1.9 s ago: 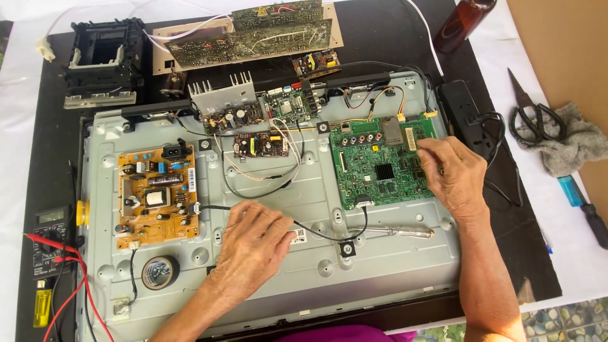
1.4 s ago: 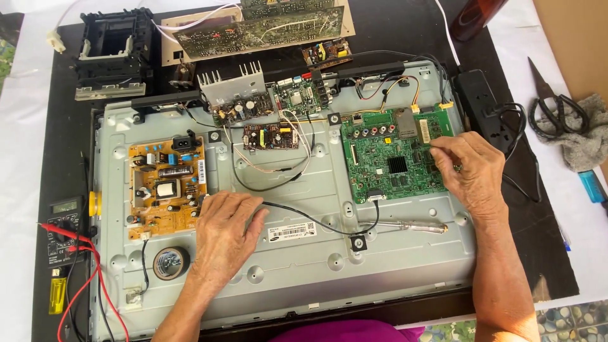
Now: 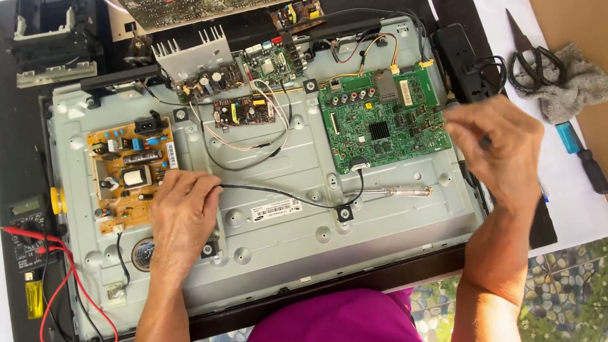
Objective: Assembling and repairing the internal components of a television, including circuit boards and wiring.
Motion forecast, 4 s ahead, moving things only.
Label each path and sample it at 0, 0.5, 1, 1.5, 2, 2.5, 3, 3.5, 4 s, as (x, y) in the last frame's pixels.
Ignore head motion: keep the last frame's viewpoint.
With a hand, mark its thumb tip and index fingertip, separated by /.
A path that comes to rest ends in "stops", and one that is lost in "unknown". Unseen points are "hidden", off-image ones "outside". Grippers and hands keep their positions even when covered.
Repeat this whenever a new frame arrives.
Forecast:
clear tester screwdriver: (391, 191) (405, 198) (454, 132) (262, 7) (302, 58) (272, 111) (285, 162) (283, 188) (277, 262)
left hand: (217, 184)/(218, 182) (212, 189)/(214, 189) (216, 189)/(216, 189) (214, 190)/(214, 189) (218, 190)/(214, 187) (217, 190)/(214, 191) (220, 195)/(218, 188) (278, 215)/(276, 194) (279, 284)/(303, 251)
right hand: (445, 126)/(445, 122) (419, 208)/(427, 196) (500, 119)/(491, 105) outside (335, 42)/(337, 40) (293, 102)/(289, 100) (303, 160)/(296, 153) (298, 193)/(292, 184) (310, 290)/(308, 292)

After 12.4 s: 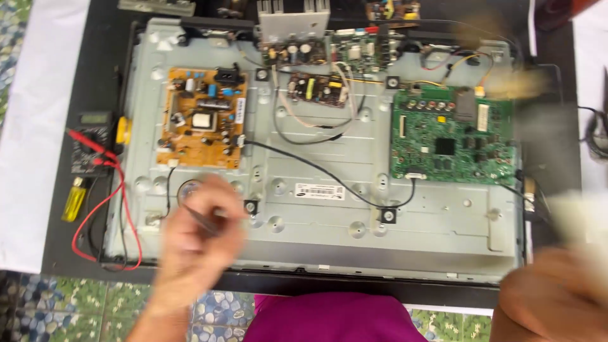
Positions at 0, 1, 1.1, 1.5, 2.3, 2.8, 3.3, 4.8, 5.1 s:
clear tester screwdriver: (201, 219) (275, 182) (273, 177) (288, 213) (311, 268) (304, 263) (288, 266) stops
grey and white soldering iron: (565, 190) (358, 198) (360, 190) (415, 229) (416, 156) (407, 161) (434, 161) (317, 30) (303, 34)
left hand: (243, 228)/(239, 221) (338, 173)/(350, 168) (337, 165)/(345, 162) (383, 203)/(385, 188) (315, 264)/(321, 267) (296, 268)/(305, 262) (264, 271)/(259, 270) (180, 154)/(178, 135) (166, 82)/(171, 69)
right hand: (593, 285)/(556, 277) (480, 339)/(462, 284) outside (413, 280)/(447, 225) (438, 193)/(412, 141) (429, 193)/(408, 145) (443, 185)/(439, 159) (326, 15)/(292, 23) (273, 37)/(276, 23)

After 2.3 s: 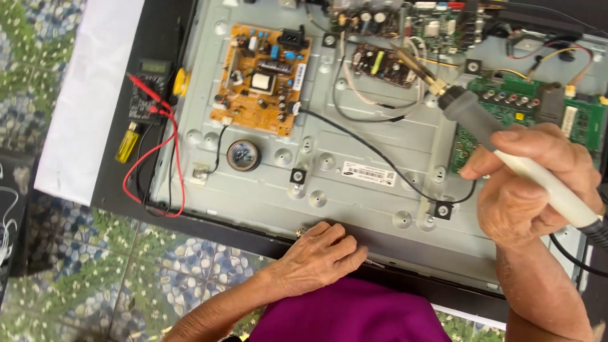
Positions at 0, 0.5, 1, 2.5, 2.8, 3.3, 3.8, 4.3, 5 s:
clear tester screwdriver: (340, 249) (333, 243) (315, 242) stops
grey and white soldering iron: (503, 147) (489, 151) (526, 156) outside outside outside outside outside outside
left hand: (354, 244)/(360, 248) (332, 244)/(342, 241) (301, 242)/(297, 240) (247, 110)/(249, 90) (235, 37)/(242, 25) (239, 41)/(242, 36) (241, 38)/(246, 32) (238, 38)/(243, 33) (226, 34)/(236, 28)
right hand: (526, 190)/(499, 132) (514, 189)/(491, 135) (531, 183)/(531, 154) outside outside outside outside outside (293, 8)/(300, 3)

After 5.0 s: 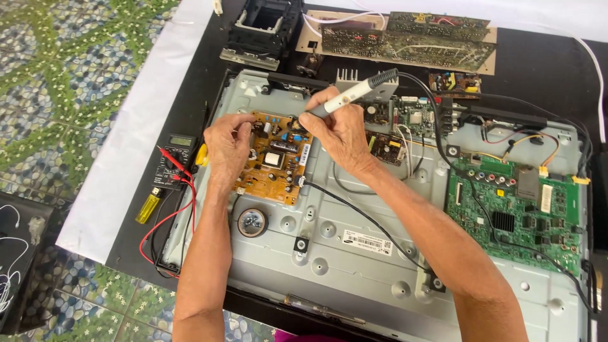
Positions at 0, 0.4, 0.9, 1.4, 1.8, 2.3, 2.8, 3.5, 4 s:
grey and white soldering iron: (331, 105) (306, 120) (299, 123) (293, 133) (289, 133) (288, 135) (291, 132) (290, 133) (305, 126)
yellow solder wire spool: (201, 155) (201, 155) (201, 155) (201, 155) (201, 155) (201, 155) (201, 155) (202, 151) (210, 133)
left hand: (246, 123)/(254, 119) (245, 123)/(252, 119) (244, 123)/(252, 119) (246, 123)/(252, 120) (245, 124)/(252, 119) (247, 124)/(252, 118) (147, 155)/(150, 145) (200, 161)/(196, 157) (195, 134)/(197, 137)
right hand: (301, 114)/(306, 109) (279, 128)/(284, 117) (276, 129)/(279, 116) (271, 137)/(274, 121) (268, 137)/(270, 122) (270, 139)/(272, 125) (271, 138)/(276, 126) (270, 138)/(274, 127) (277, 129)/(282, 121)

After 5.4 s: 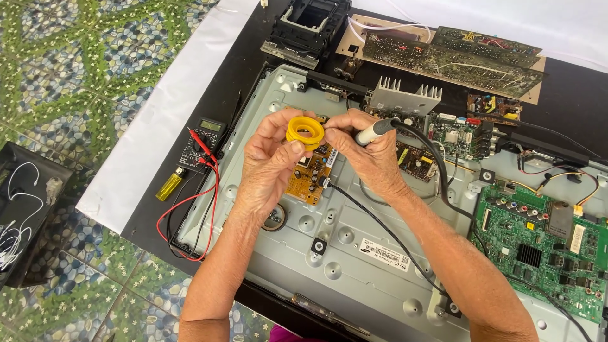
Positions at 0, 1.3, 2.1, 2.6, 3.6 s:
grey and white soldering iron: (369, 135) (351, 149) (359, 133) (363, 132) (354, 145)
yellow solder wire spool: (305, 132) (274, 141) (283, 143) (285, 135) (298, 138)
left hand: (302, 142)/(300, 110) (262, 150)/(275, 123) (274, 146)/(282, 138) (272, 143)/(281, 131) (306, 143)/(302, 133)
right hand: (321, 129)/(323, 127) (319, 130)/(317, 142) (328, 128)/(328, 137) (318, 150)/(320, 121) (308, 142)/(316, 125)

